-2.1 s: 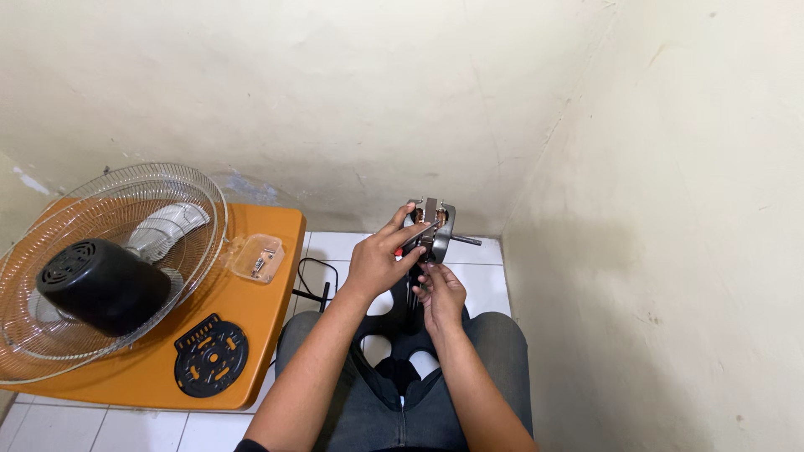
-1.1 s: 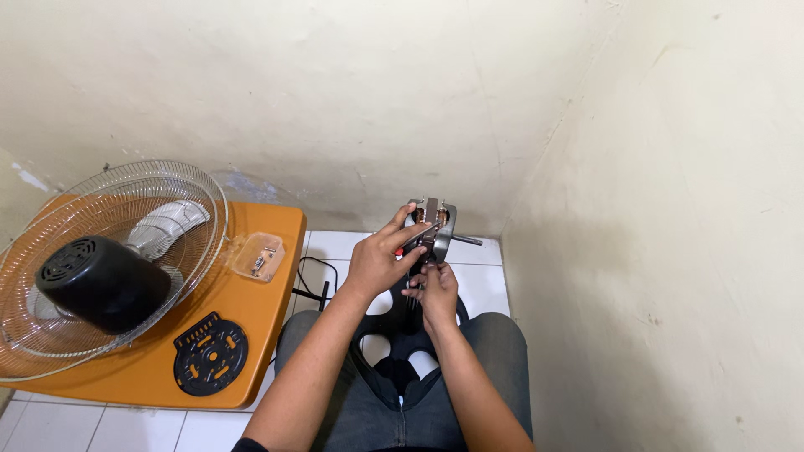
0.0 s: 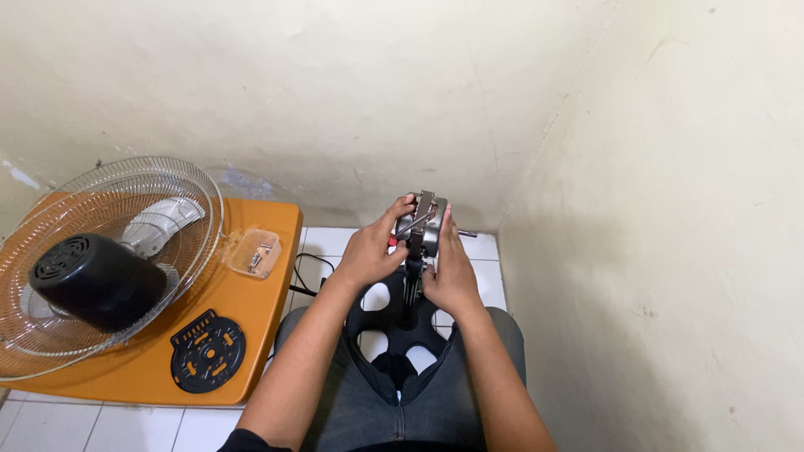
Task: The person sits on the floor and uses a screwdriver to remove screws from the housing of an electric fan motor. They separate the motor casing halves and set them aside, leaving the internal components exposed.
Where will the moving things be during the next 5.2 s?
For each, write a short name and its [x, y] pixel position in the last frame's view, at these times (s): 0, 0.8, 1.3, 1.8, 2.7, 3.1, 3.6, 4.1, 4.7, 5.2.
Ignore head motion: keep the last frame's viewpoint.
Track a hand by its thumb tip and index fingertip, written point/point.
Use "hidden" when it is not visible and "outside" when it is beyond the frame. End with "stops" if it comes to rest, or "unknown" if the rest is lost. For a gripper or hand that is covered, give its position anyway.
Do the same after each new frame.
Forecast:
red and black handled screwdriver: [401, 234] [406, 240] [409, 237] [420, 240] [425, 238] [427, 237] [428, 238] [427, 238] [427, 237] [396, 236]
left hand: [403, 246]/[410, 205] [405, 250]/[429, 221] [405, 251]/[427, 207] [405, 250]/[442, 216] [422, 244]/[443, 220] [418, 243]/[440, 220] [420, 243]/[442, 221] [418, 242]/[442, 220] [420, 244]/[440, 221] [413, 245]/[415, 215]
right hand: [431, 267]/[454, 207] [427, 261]/[451, 222] [427, 266]/[450, 227] [434, 261]/[453, 225] [440, 258]/[453, 228] [432, 261]/[429, 258] [430, 258]/[425, 260] [427, 255]/[422, 260] [429, 261]/[472, 204] [427, 269]/[446, 198]

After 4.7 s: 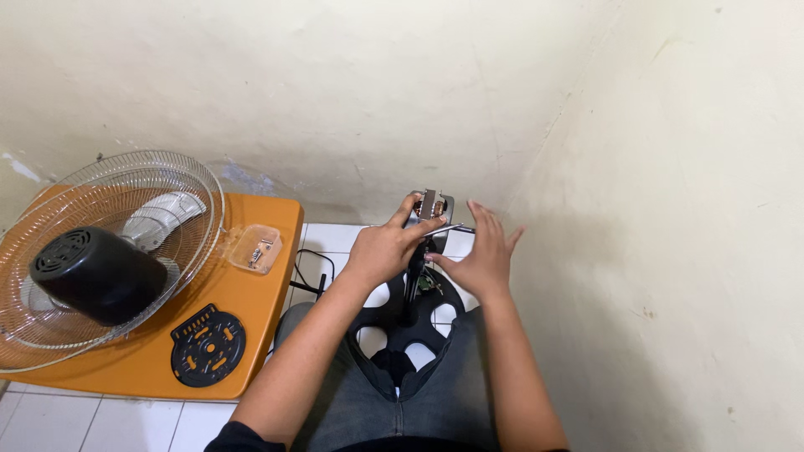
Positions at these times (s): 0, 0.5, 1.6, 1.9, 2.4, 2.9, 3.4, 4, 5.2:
red and black handled screwdriver: [428, 234] [397, 232] [385, 227] [384, 228] [385, 227] stops
fan motor with copper windings: [431, 217] [432, 222] [428, 220] [428, 220] [428, 219] [429, 220] [428, 220] [426, 220] [447, 227]
left hand: [422, 241]/[442, 218] [414, 242]/[417, 211] [407, 233]/[398, 203] [407, 233]/[398, 203] [410, 233]/[400, 200] [412, 235]/[402, 195] [411, 233]/[403, 194] [410, 231]/[400, 198] [409, 231]/[405, 215]
right hand: [430, 258]/[473, 201] [428, 266]/[448, 195] [426, 259]/[427, 189] [425, 255]/[428, 189] [425, 254]/[429, 187] [426, 256]/[431, 189] [427, 259]/[432, 191] [427, 252]/[427, 185] [439, 255]/[451, 196]

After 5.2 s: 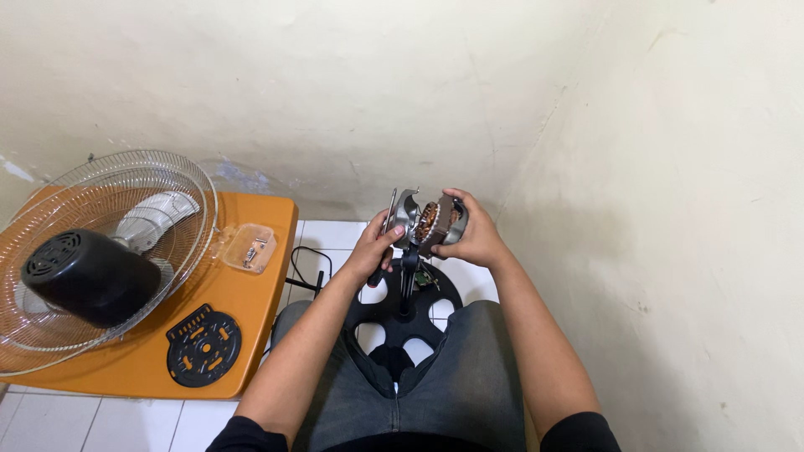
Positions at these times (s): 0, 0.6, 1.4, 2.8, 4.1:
red and black handled screwdriver: [384, 227] [385, 228] [379, 239] [300, 361] [214, 397]
fan motor with copper windings: [441, 223] [463, 233] [473, 251] [352, 321] [262, 343]
left hand: [402, 227]/[400, 211] [401, 226]/[400, 211] [376, 217]/[384, 204] [336, 351]/[328, 324] [243, 368]/[224, 356]
right hand: [434, 251]/[444, 192] [462, 251]/[474, 206] [479, 270]/[481, 227] [370, 328]/[357, 308] [285, 312]/[271, 331]

